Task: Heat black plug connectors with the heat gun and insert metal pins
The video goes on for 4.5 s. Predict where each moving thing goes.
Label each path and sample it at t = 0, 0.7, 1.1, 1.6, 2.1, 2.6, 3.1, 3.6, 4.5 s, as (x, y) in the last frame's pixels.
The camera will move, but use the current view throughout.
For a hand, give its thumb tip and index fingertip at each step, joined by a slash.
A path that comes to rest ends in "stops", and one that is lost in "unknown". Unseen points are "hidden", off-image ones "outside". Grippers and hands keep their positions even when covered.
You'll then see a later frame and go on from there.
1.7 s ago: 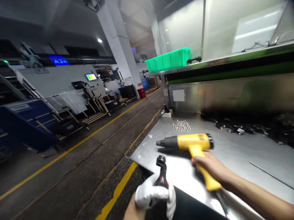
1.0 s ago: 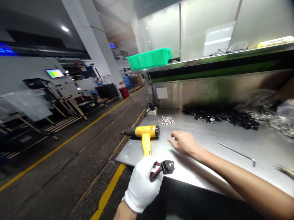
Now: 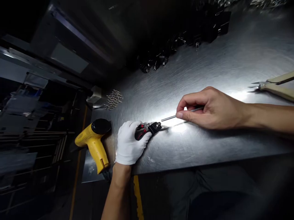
red and black pliers: (142, 130) (144, 130) (146, 130) (148, 127) (150, 126) (153, 129) (156, 131) (159, 133) (162, 131)
black plug connector: (155, 127) (158, 131) (158, 131) (161, 128) (162, 124) (164, 123) (165, 123) (166, 123) (168, 122)
metal hex key: (186, 112) (187, 114) (191, 112) (193, 114) (196, 112) (196, 114) (200, 119) (202, 124) (196, 142)
left hand: (149, 131)/(143, 127) (152, 133)/(146, 126) (153, 133)/(146, 126) (154, 131)/(148, 125) (155, 130)/(147, 133) (159, 133)/(151, 140) (163, 132)/(154, 142) (168, 130)/(157, 142) (170, 129)/(161, 139)
right hand: (179, 117)/(180, 119) (179, 120)/(181, 124) (180, 119)/(182, 124) (181, 120)/(181, 123) (182, 116)/(183, 121) (183, 116)/(183, 120) (183, 117)/(182, 120) (183, 118)/(183, 120) (185, 122)/(184, 122)

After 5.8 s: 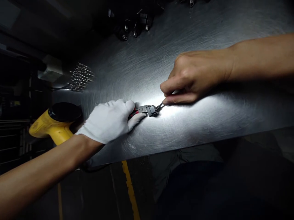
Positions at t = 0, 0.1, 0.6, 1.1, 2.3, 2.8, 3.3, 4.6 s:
red and black pliers: (137, 111) (137, 111) (136, 110) (133, 108) (128, 119) (132, 123) outside (151, 138)
black plug connector: (152, 111) (151, 112) (151, 110) (146, 104) (143, 111) (146, 113) hidden hidden
metal hex key: (163, 102) (162, 102) (161, 103) (163, 100) (171, 114) (200, 98) (271, 68) (178, 69)
small metal pin: hidden hidden hidden (156, 102) (164, 110) (193, 96) (246, 68) (171, 102)
left hand: (142, 115)/(130, 112) (142, 115)/(130, 111) (141, 114)/(129, 111) (139, 112)/(129, 112) (134, 120)/(127, 122) (142, 126)/(134, 132) outside (148, 160)/(140, 148)
right hand: (169, 104)/(175, 99) (169, 104)/(174, 98) (164, 102)/(173, 93) (166, 100)/(189, 100) (166, 109)/(199, 118) (196, 94)/(235, 102) (259, 68)/outside (181, 68)/(201, 69)

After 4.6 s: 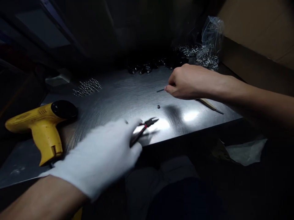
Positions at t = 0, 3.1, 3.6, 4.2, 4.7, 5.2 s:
red and black pliers: (144, 126) (137, 133) (134, 148) (137, 151) stops
metal hex key: (163, 90) (175, 104) stops
cream-handled cutters: (209, 105) (204, 102) (165, 124) (153, 131) stops
small metal pin: (158, 107) (143, 118) (137, 135) (141, 133) (141, 134) (142, 136)
left hand: (139, 142)/(135, 133) (140, 134)/(144, 152) (138, 150)/(145, 163) (143, 158)/(144, 165) (142, 155)/(140, 165) (139, 157)/(139, 165)
right hand: (164, 90)/(174, 92) (201, 106)/(199, 93) (159, 132)/(157, 124) (148, 139)/(150, 130) (150, 139)/(152, 132) (150, 138)/(153, 134)

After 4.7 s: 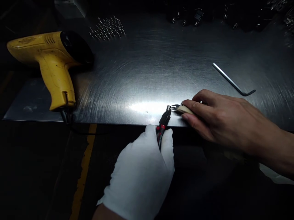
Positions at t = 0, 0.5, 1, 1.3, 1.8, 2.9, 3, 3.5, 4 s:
red and black pliers: (162, 126) (160, 127) (163, 128) (161, 129) (160, 130) (159, 130) (159, 130) (158, 130) (157, 131)
cream-handled cutters: (185, 110) (184, 110) (186, 107) (197, 101) (188, 99) (177, 112) (177, 113) (177, 111) (178, 115)
left hand: (170, 134)/(160, 142) (164, 134)/(159, 142) (167, 136)/(160, 145) (165, 136)/(159, 149) (162, 136)/(157, 147) (161, 137)/(156, 141) (161, 137)/(156, 139) (161, 136)/(156, 141) (162, 135)/(155, 142)
right hand: (187, 117)/(184, 110) (188, 116)/(185, 112) (188, 113)/(181, 106) (188, 109)/(183, 104) (181, 110)/(176, 105) (189, 114)/(170, 115) (187, 114)/(172, 118) (185, 112)/(172, 116) (185, 113)/(173, 119)

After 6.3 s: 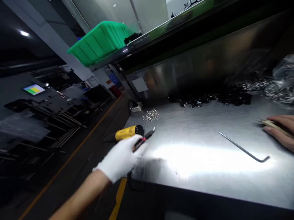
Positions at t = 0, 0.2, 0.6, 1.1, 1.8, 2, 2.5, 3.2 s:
red and black pliers: (143, 140) (140, 123) (148, 119) (150, 112) (179, 98) (184, 96) (189, 96) (208, 127)
cream-handled cutters: hidden hidden hidden (272, 126) (275, 124) (276, 124) (276, 124) outside
left hand: (148, 144)/(146, 146) (141, 127)/(136, 125) (147, 120)/(144, 119) (153, 114)/(147, 111) (181, 101)/(174, 97) (185, 99)/(178, 95) (189, 97)/(183, 95) (217, 131)/(212, 137)

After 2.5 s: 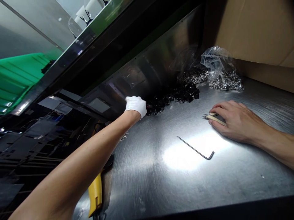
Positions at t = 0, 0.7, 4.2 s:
red and black pliers: (147, 107) (151, 150) (113, 174)
black plug connector: hidden (161, 134) (117, 158)
left hand: (147, 109)/(142, 107) (153, 157)/(160, 157) (120, 173)/(122, 174)
right hand: (211, 120)/(210, 114) (196, 143)/(190, 125) unknown

